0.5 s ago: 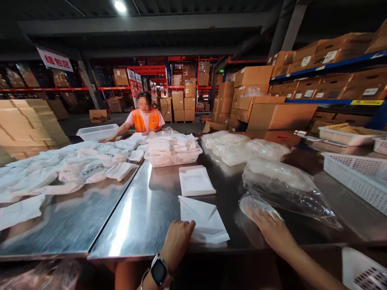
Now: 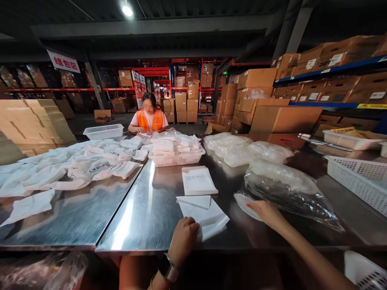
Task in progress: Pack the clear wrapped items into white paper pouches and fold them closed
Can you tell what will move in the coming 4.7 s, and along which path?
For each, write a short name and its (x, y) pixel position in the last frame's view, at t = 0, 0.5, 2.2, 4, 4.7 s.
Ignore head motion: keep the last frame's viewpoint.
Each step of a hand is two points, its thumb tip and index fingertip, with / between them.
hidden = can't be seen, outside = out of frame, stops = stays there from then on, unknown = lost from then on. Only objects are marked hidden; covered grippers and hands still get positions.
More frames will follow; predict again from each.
white paper pouch: (204, 216) (200, 217) (208, 220) (220, 228) (214, 223)
clear wrapped oval item: (248, 206) (245, 194) (253, 199) stops
left hand: (195, 228)/(199, 233) (192, 223)/(195, 225) (196, 236)/(188, 220) (188, 238)/(199, 225) (196, 243)/(201, 240)
right hand: (249, 204)/(254, 212) (249, 200)/(245, 200) (199, 239)/(194, 246) unknown

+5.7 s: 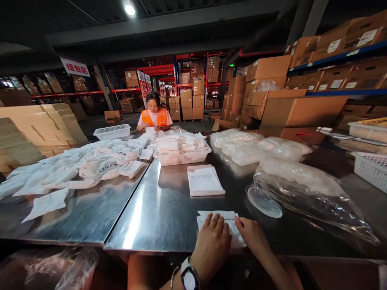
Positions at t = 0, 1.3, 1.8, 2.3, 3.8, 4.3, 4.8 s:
white paper pouch: (220, 228) (133, 191) (105, 189) stops
large clear plastic bag of wrapped items: (305, 189) (305, 189) (305, 189) (300, 183) hidden (270, 181) (282, 175)
left hand: (225, 234)/(227, 224) (135, 208)/(139, 198) (206, 188)/(211, 186) unknown
right hand: (235, 216)/(236, 229) (230, 230)/(227, 219) (275, 212)/(271, 205) (301, 193)/(305, 197) unknown

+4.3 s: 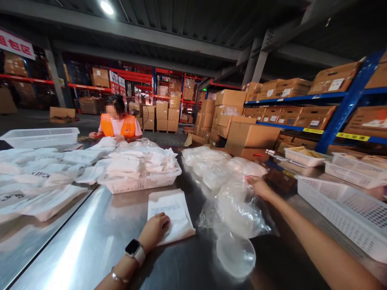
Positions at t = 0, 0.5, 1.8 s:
white paper pouch: (171, 214) (171, 214) (173, 236)
large clear plastic bag of wrapped items: (239, 208) (250, 202) (249, 200)
left hand: (167, 221)/(169, 226) (167, 222)/(169, 227) (158, 243)/(167, 236)
right hand: (244, 176)/(247, 182) (252, 170)/(252, 171) (259, 225)/(254, 226)

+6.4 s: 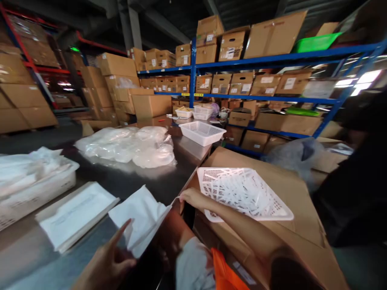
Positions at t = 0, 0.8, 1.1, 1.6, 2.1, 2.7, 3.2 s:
white paper pouch: (141, 217) (156, 211) (152, 214) (167, 213) (150, 220) (150, 212) (149, 251)
right hand: (182, 196)/(182, 204) (220, 179)/(221, 184) (165, 207)/(161, 207) (192, 206)/(189, 197) (168, 213)/(162, 216) (171, 191)/(160, 199) (165, 203)/(162, 216)

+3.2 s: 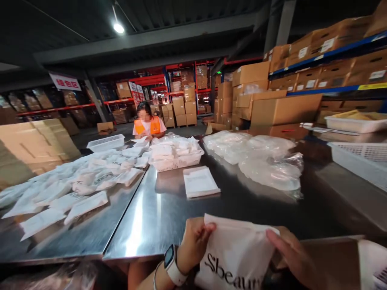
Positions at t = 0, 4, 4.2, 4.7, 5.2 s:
white paper pouch: (236, 254) (114, 192) stops
white paper pouch: (200, 181) (205, 216) stops
clear wrapped oval item: hidden (261, 196) (251, 200) (242, 190) hidden
left hand: (213, 223)/(219, 235) (198, 233)/(200, 236) (194, 235)/(201, 236) (194, 233)/(203, 234) (194, 229)/(201, 233)
right hand: (267, 231)/(256, 240) (270, 203)/(262, 203) (259, 211)/(249, 210) (241, 194)/(240, 196) unknown

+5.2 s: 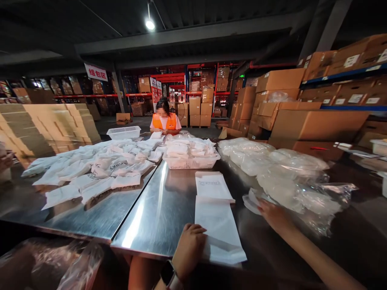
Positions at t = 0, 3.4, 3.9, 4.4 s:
white paper pouch: (218, 230) (216, 221) (212, 222) (205, 222)
left hand: (202, 239)/(210, 245) (214, 236)/(222, 235) (213, 248)/(217, 233) (188, 238)/(185, 220)

